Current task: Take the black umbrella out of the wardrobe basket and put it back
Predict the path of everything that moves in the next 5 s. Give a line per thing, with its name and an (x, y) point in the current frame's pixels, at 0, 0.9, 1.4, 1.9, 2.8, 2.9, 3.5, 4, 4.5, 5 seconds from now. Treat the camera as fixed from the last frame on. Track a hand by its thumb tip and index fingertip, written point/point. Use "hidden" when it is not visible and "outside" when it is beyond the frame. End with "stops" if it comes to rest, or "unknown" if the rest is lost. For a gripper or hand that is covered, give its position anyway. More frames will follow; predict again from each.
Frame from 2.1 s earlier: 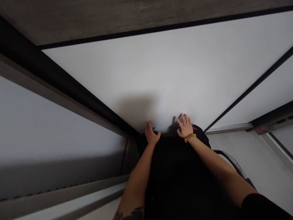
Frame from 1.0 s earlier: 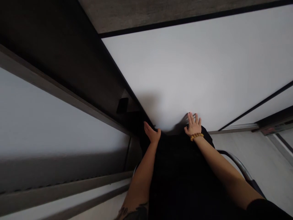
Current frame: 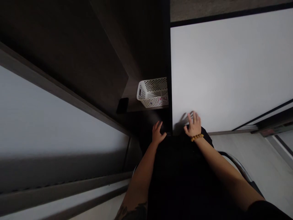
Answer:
white sliding wardrobe door with wood stripe: (229, 70) (245, 73) (252, 73) (259, 80) (262, 88) (262, 89) (244, 92) stops
white perforated plastic basket: (155, 93) (155, 93) (155, 93) (155, 93) (155, 93) (155, 93) (155, 93) (155, 93) (155, 93) (140, 77)
black folded umbrella: hidden hidden hidden hidden hidden hidden hidden (179, 152) (157, 89) (149, 83)
left hand: (164, 132)/(162, 122) (163, 133)/(163, 123) (163, 133)/(163, 123) (163, 133)/(163, 124) (163, 133)/(164, 126) (162, 134)/(164, 126) (163, 134)/(165, 129) (167, 167)/(170, 145) (151, 122)/(145, 109) (144, 92)/(133, 81)
right hand: (185, 126)/(188, 114) (184, 130)/(184, 117) (186, 128)/(192, 116) (189, 125)/(199, 115) (197, 121)/(210, 114) (199, 121)/(211, 114) (178, 155)/(174, 144) (188, 159)/(181, 146) (172, 99)/(177, 90) (155, 86)/(160, 77)

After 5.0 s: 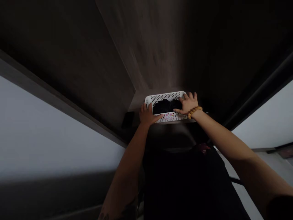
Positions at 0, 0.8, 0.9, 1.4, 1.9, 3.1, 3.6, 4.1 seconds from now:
white sliding wardrobe door with wood stripe: (275, 125) hidden hidden hidden hidden outside outside outside
white perforated plastic basket: (167, 108) (161, 95) (161, 89) (159, 80) (159, 78) (169, 86) stops
black folded umbrella: (168, 106) (162, 84) stops
left hand: (162, 115)/(150, 104) (153, 94)/(145, 88) (153, 89)/(145, 83) (155, 78)/(148, 74) (157, 90)/(153, 82) unknown
right hand: (175, 110)/(179, 100) (161, 97)/(168, 90) (160, 91)/(167, 85) (162, 79)/(167, 74) (162, 77)/(167, 72) outside (265, 153)/(271, 141) (209, 159)/(209, 149)

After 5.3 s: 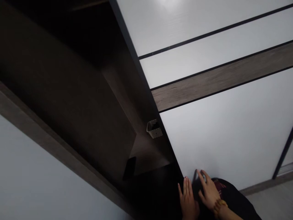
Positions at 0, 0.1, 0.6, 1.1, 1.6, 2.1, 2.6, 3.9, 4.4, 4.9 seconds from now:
white sliding wardrobe door with wood stripe: (224, 113) (223, 113) (219, 111) (214, 109) (207, 109) (200, 109) (196, 110) (189, 111) stops
left hand: (192, 199)/(190, 180) (193, 200)/(189, 180) (194, 192)/(190, 175) (188, 161)/(183, 150) (202, 159)/(194, 149) (197, 155)/(193, 146) (200, 155)/(195, 147) (206, 158)/(197, 151) (207, 174)/(220, 189) (203, 173)/(195, 172)
right hand: (202, 190)/(197, 170) (205, 185)/(205, 167) (209, 183)/(209, 164) (220, 160)/(226, 146) (221, 149)/(229, 135) (238, 142)/(246, 129) (242, 139)/(248, 127) (242, 145)/(244, 131) (248, 157)/(257, 177) (248, 159)/(243, 162)

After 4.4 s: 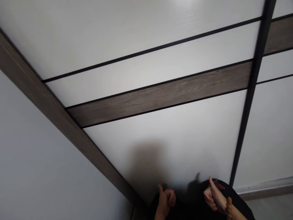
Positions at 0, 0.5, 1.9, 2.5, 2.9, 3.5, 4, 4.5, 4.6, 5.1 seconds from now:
white sliding wardrobe door with wood stripe: (167, 119) (167, 119) (181, 117) (182, 117) (185, 118) (181, 121) (183, 122) (184, 124) (187, 124) (194, 128)
left hand: (160, 185)/(169, 201) (160, 182)/(157, 178) (157, 191)/(144, 181) (145, 193)/(135, 185) (143, 193)/(136, 183) (140, 200)/(144, 185) (134, 201)/(138, 184) (130, 200)/(135, 186) (130, 200)/(135, 187) (132, 200)/(138, 193)
right hand: (209, 177)/(210, 199) (206, 180)/(205, 181) (198, 183)/(197, 168) (188, 189)/(182, 172) (183, 189)/(185, 174) (160, 201)/(150, 187) (157, 199)/(153, 182) (156, 193)/(160, 179) (158, 192)/(164, 179) (160, 186)/(172, 178)

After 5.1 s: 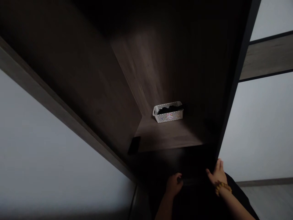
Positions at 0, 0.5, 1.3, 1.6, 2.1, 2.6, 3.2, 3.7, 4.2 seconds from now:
white sliding wardrobe door with wood stripe: (266, 104) (247, 115) stops
white perforated plastic basket: (168, 112) (168, 112) (158, 105) (159, 106) (161, 115) (165, 130) (157, 137) stops
black folded umbrella: (170, 109) (170, 109) (170, 109) (170, 109) (170, 109) (170, 109) (156, 130) (145, 130) (171, 214)
left hand: (180, 182)/(183, 175) (169, 164)/(171, 157) (156, 112)/(151, 111) (155, 113)/(153, 112) (153, 124)/(151, 123) (154, 142)/(152, 140) (154, 179)/(157, 173) (144, 194)/(149, 186) (141, 197)/(146, 185)
right hand: (208, 167)/(219, 159) (199, 159)/(201, 155) (165, 109)/(169, 108) (167, 109)/(169, 109) (171, 119)/(173, 118) (179, 136)/(181, 134) (164, 132)/(165, 126) (151, 135)/(153, 126) outside

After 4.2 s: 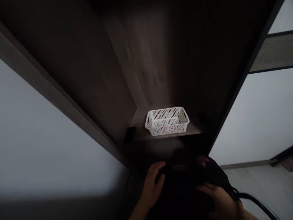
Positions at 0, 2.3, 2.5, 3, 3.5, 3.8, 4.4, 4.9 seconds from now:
white sliding wardrobe door with wood stripe: (263, 98) (268, 99) (261, 97) (248, 96) (230, 97) (223, 96) (207, 99) (203, 95)
left hand: (163, 175)/(164, 165) (225, 149)/(222, 129) (206, 144)/(204, 126) (206, 146)/(204, 129) (191, 142)/(187, 128) (198, 141)/(191, 127) (188, 140)/(179, 127) (193, 145)/(188, 133)
right hand: (208, 219)/(195, 195) (200, 158)/(199, 143) (219, 151)/(223, 138) (221, 143)/(236, 127) (247, 132)/(272, 117) (239, 131)/(263, 116) (239, 135)/(259, 118) (240, 137)/(255, 122)

